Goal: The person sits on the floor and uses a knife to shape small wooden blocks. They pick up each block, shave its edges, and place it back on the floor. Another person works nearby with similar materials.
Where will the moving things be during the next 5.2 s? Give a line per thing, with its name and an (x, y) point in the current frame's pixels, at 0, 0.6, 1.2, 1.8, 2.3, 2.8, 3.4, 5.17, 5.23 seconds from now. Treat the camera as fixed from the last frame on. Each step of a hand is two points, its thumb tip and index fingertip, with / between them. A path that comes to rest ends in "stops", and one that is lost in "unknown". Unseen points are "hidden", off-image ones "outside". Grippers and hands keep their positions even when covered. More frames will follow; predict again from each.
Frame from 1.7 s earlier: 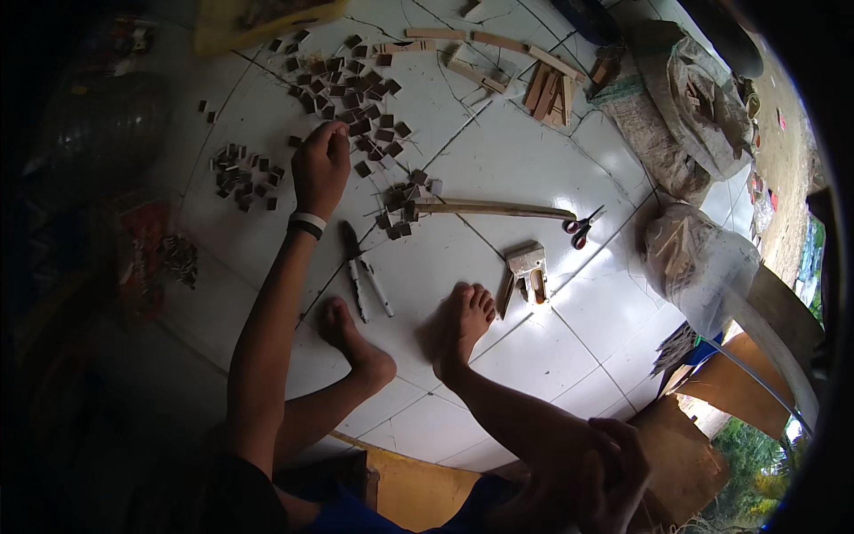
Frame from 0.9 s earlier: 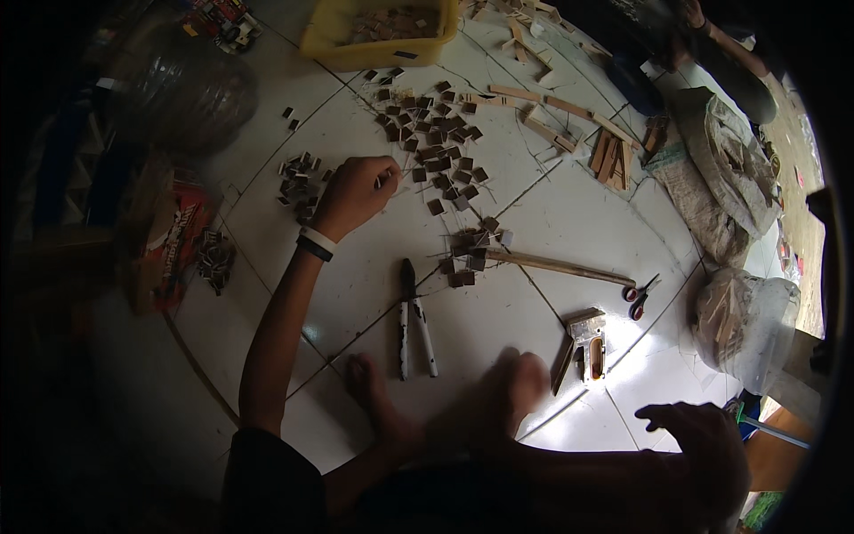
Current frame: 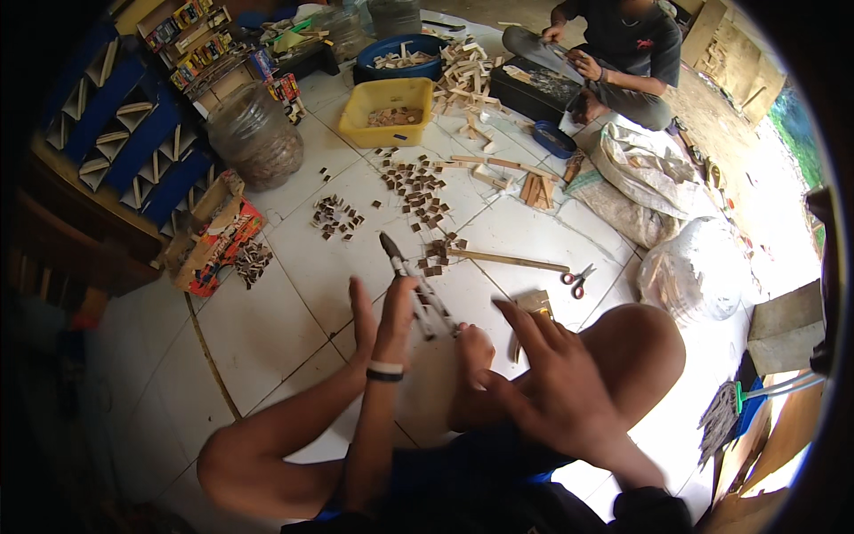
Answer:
pliers with white handles: (412, 282) (518, 344) (505, 338) (455, 341) (449, 344) (447, 348) (442, 355) (434, 369) (434, 369)
small square wooden block with wire: hidden hidden (431, 266) (391, 309) (394, 311) (388, 319) (385, 322) (370, 333) (370, 334)
left hand: (410, 281)/(417, 276) (427, 289)/(431, 301) (436, 269)/(429, 262) (401, 313)/(399, 299) (402, 317)/(400, 298) (396, 325)/(396, 307) (392, 329)/(394, 314) (372, 334)/(376, 317) (375, 335)/(378, 319)
right hand: (499, 383)/(505, 318) (501, 367)/(501, 361) (493, 370)/(498, 349) (458, 366)/(450, 321) (452, 373)/(441, 323) (448, 374)/(436, 324) (443, 380)/(434, 332) (441, 393)/(426, 350) (441, 394)/(425, 351)

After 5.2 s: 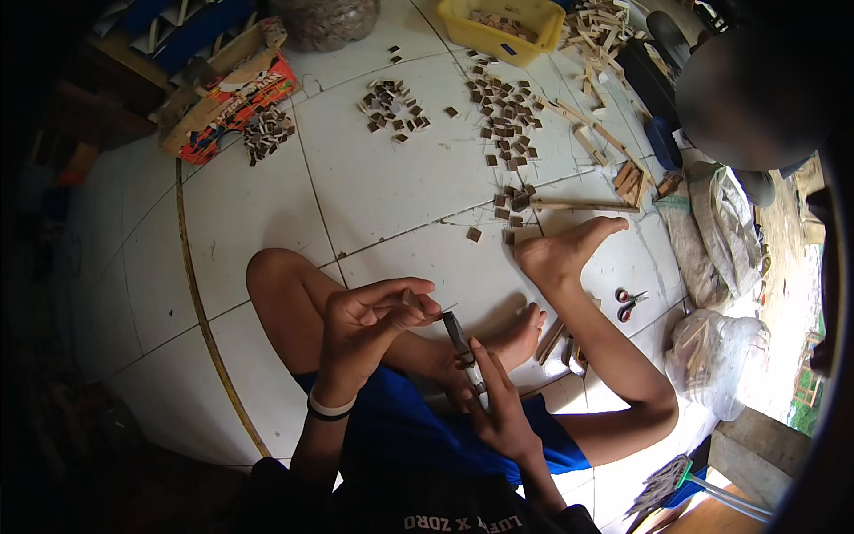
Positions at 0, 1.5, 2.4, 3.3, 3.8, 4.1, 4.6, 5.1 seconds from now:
pliers with white handles: (466, 358) (476, 349) (468, 356) (462, 379) (457, 376) (468, 370) (471, 311) (461, 329)
small square wooden block with wire: (412, 303) (425, 307) (416, 300) (416, 314) (422, 301) (412, 282) (431, 275) (429, 269)
left hand: (420, 310)/(428, 284) (431, 314)/(436, 276) (425, 307)/(432, 280) (443, 330)/(448, 295) (418, 305)/(431, 286) (414, 292)/(417, 279) (430, 285)/(432, 270) (431, 275)/(430, 261)
right hand: (464, 390)/(468, 339) (477, 393)/(488, 335) (470, 395)/(478, 339) (455, 429)/(459, 365) (448, 429)/(452, 366) (464, 402)/(471, 354) (480, 337)/(460, 318) (454, 365)/(438, 353)

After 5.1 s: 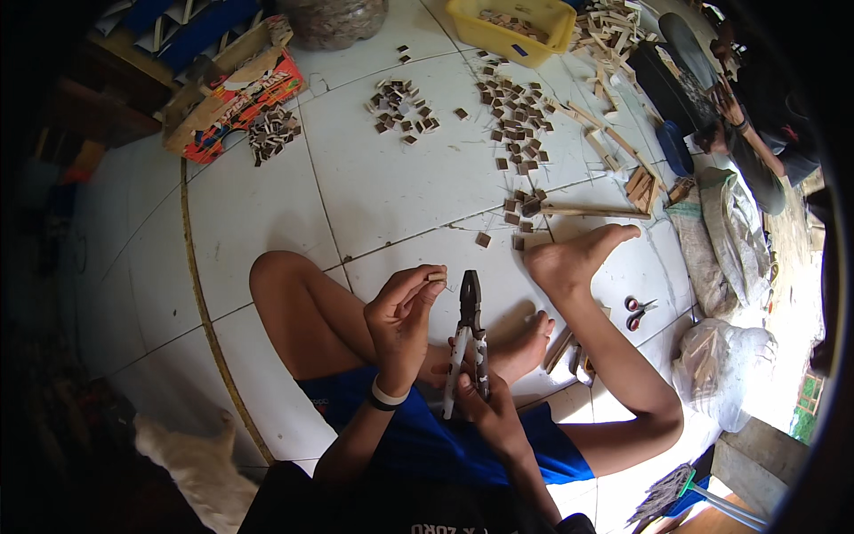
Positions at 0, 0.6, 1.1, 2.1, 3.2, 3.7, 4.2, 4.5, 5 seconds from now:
pliers with white handles: (468, 336) (469, 338) (472, 341) (481, 350) (477, 357) stops
small hammer with wooden handle: (592, 212) (592, 212) (592, 212) (592, 212) (592, 212) (595, 211) (596, 171) (512, 251) (474, 269)
small square wooden block with wire: (436, 276) (456, 284) (460, 288) (464, 281) (463, 276) (399, 240) stops
left hand: (438, 282)/(438, 268) (451, 288)/(452, 275) (455, 294)/(456, 279) (453, 285)/(451, 248) (445, 280)/(444, 271) (402, 242)/(400, 232) (394, 236)/(391, 227) (391, 237)/(386, 229) (395, 235)/(389, 223)
right hand: (461, 375)/(445, 361) (459, 379)/(448, 368) (456, 381)/(452, 371) (496, 373)/(516, 337) (492, 289)/(500, 257) (563, 216)/(572, 199) (568, 181)/(574, 168) (502, 269)/(507, 256) (471, 298)/(479, 270)

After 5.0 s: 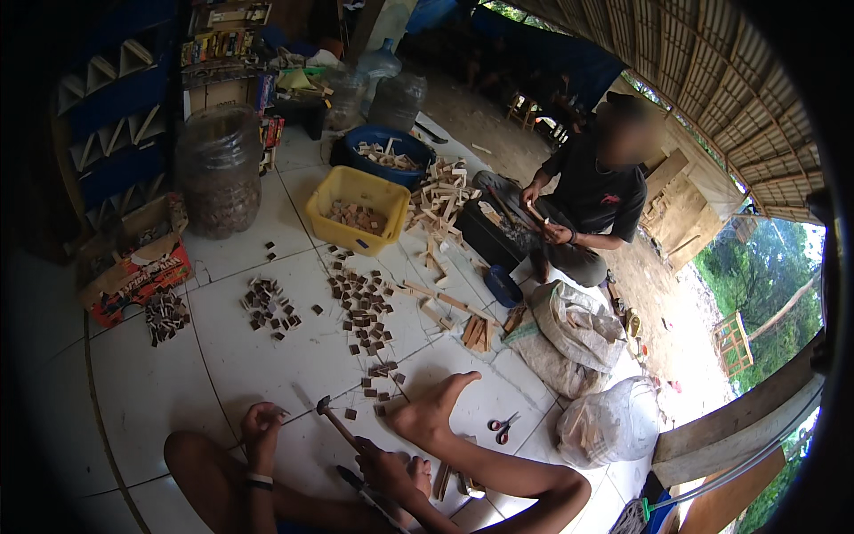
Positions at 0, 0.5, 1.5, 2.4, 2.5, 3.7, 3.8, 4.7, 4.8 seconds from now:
small hammer with wooden handle: (350, 437) (327, 448) (297, 430) (297, 429) (301, 424) (444, 494) (431, 494) stops
small square wooden block with wire: (280, 418) (285, 415) (268, 403) (266, 404) (266, 403) hidden hidden hidden hidden
small square wooden block with wire: (350, 414) (350, 414) (350, 414) (350, 414) (350, 414) (350, 414) (352, 413) (307, 459) (306, 458)
left hand: (277, 417)/(271, 407) (281, 420)/(274, 407) (266, 404)/(257, 401) (263, 405)/(248, 408) (263, 403)/(248, 406) (356, 423)/(346, 409) (361, 421)/(353, 410) (318, 460)/(310, 449) (316, 458)/(311, 448)
right hand: (355, 460)/(354, 437) (337, 472)/(329, 442) (327, 445)/(311, 413) (329, 444)/(303, 415) (331, 439)/(306, 410) (421, 500)/(439, 462) (394, 517)/(409, 477) (383, 523)/(382, 488) (380, 528)/(379, 492)

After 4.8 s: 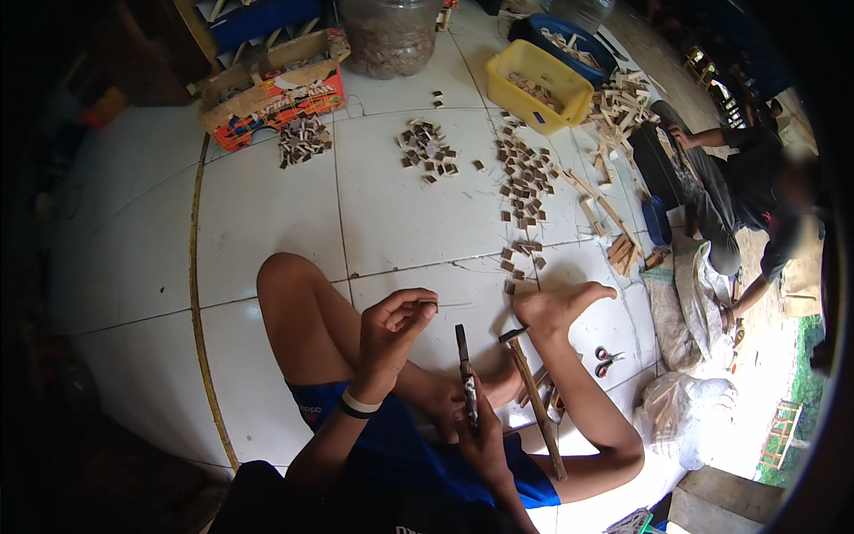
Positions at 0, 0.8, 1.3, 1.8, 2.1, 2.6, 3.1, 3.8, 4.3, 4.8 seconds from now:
pliers with white handles: (467, 375) (472, 377) (470, 377) (468, 375) (465, 365) (531, 351) (507, 369) (496, 372) (489, 372) (482, 376)
small square wooden block with wire: (430, 306) (454, 331) (449, 331) (452, 314) (442, 312) (433, 274) (460, 305) (457, 313) (448, 313) (436, 314)
left hand: (434, 311)/(432, 299) (454, 327)/(455, 323) (452, 327)/(452, 324) (450, 324)/(452, 296) (440, 319)/(442, 297) (430, 287)/(439, 272) (446, 308)/(456, 303) (441, 317)/(449, 307) (435, 318)/(445, 311) (421, 320)/(434, 312)
right hand: (456, 412)/(475, 373) (458, 421)/(481, 377) (458, 416)/(482, 373) (466, 424)/(459, 390) (458, 405)/(481, 356) (510, 400)/(537, 350) (491, 416)/(513, 365) (484, 419)/(503, 367) (488, 422)/(498, 367) (483, 424)/(492, 369)

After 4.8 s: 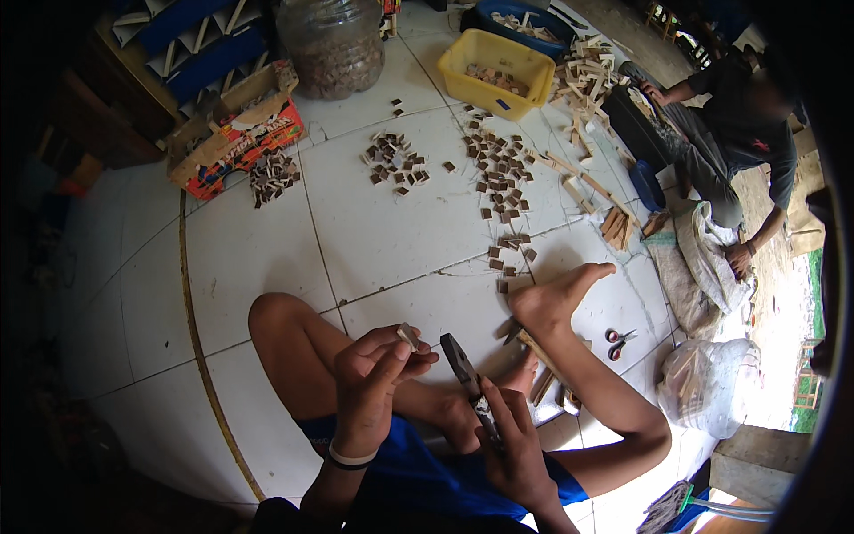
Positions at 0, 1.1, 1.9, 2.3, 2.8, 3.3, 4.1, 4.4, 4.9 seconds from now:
pliers with white handles: (474, 390) (457, 405) (463, 386) (466, 388) (466, 387) (461, 393) (504, 382) stops
small square wooden block with wire: (407, 338) (402, 336) (433, 340) (433, 343) (433, 344) (443, 355) hidden hidden hidden
small square wooden block with wire: (502, 286) (502, 286) (502, 286) (502, 286) (502, 286) (502, 286) (502, 286) (504, 285) (464, 299)
left hand: (399, 343)/(414, 332) (406, 358)/(413, 309) (434, 357)/(437, 324) (435, 356)/(437, 325) (433, 359)/(436, 328) (444, 366)/(451, 343) (476, 281)/(476, 266) (499, 293)/(506, 276) (455, 297)/(462, 293)
right hand: (488, 434)/(485, 380) (461, 466)/(453, 405) (462, 444)/(462, 393) (461, 447)/(471, 386) (461, 444)/(465, 392) (439, 423)/(446, 426) (492, 407)/(482, 408) (491, 408)/(480, 406) (485, 406)/(484, 400)

